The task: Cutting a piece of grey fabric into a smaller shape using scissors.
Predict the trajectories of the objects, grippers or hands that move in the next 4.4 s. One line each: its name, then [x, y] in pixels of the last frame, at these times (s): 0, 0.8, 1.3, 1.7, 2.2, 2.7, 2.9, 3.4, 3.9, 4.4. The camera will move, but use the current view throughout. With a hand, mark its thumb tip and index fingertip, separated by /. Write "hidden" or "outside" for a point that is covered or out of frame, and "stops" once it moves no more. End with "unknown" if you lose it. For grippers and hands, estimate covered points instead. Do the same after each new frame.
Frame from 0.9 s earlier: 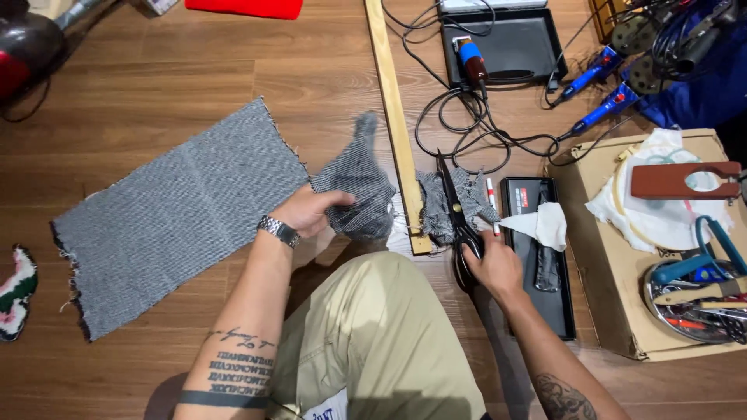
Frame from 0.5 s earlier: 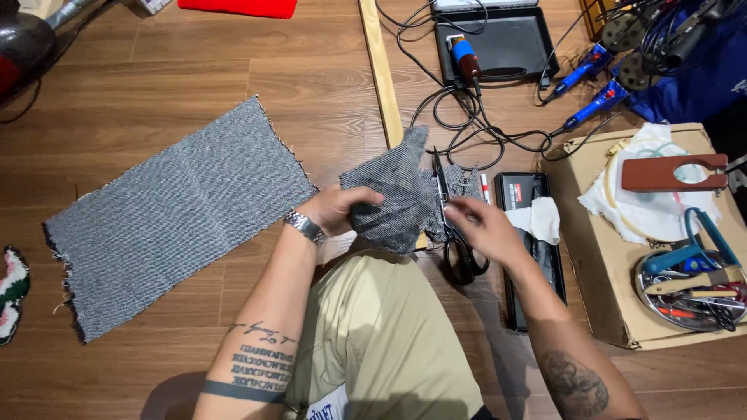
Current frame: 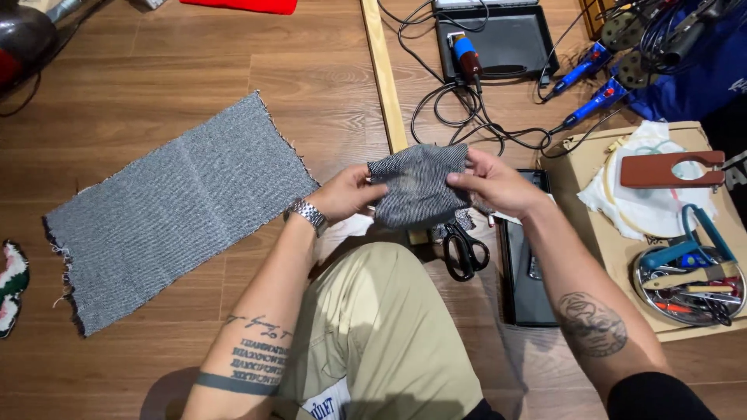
small grey fabric piece: [418, 186] [415, 160] [421, 160] [423, 166] [402, 189] [403, 185] [400, 184] [383, 186] [406, 204] [426, 222]
left hand: [388, 192]/[391, 183] [357, 160]/[390, 151] [380, 152]/[370, 121] [393, 165]/[397, 161] [391, 165]/[399, 167] [381, 164]/[389, 166] [377, 162]/[385, 165] [360, 171]/[371, 170] [390, 205]/[390, 207] [417, 221]/[423, 212]
right hand: [446, 178]/[437, 161] [486, 147]/[459, 149] [455, 156]/[462, 104] [448, 153]/[455, 103] [423, 196]/[418, 183] [419, 204]/[415, 195] [421, 203]/[418, 194] [445, 180]/[440, 172] [421, 188]/[427, 189] [434, 185]/[417, 173]

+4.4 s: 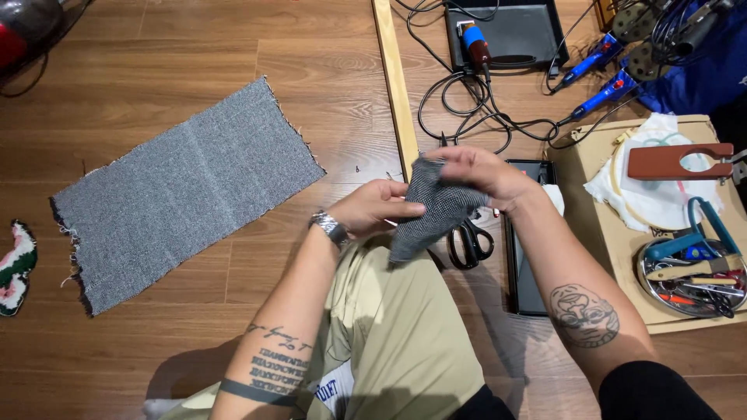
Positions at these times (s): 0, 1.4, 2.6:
small grey fabric piece: [432, 208] [434, 197] [396, 187]
left hand: [423, 207]/[428, 198] [432, 192]/[431, 190] [397, 182]/[395, 172]
right hand: [441, 170]/[423, 158] [450, 188]/[450, 140] [460, 173]/[455, 162]

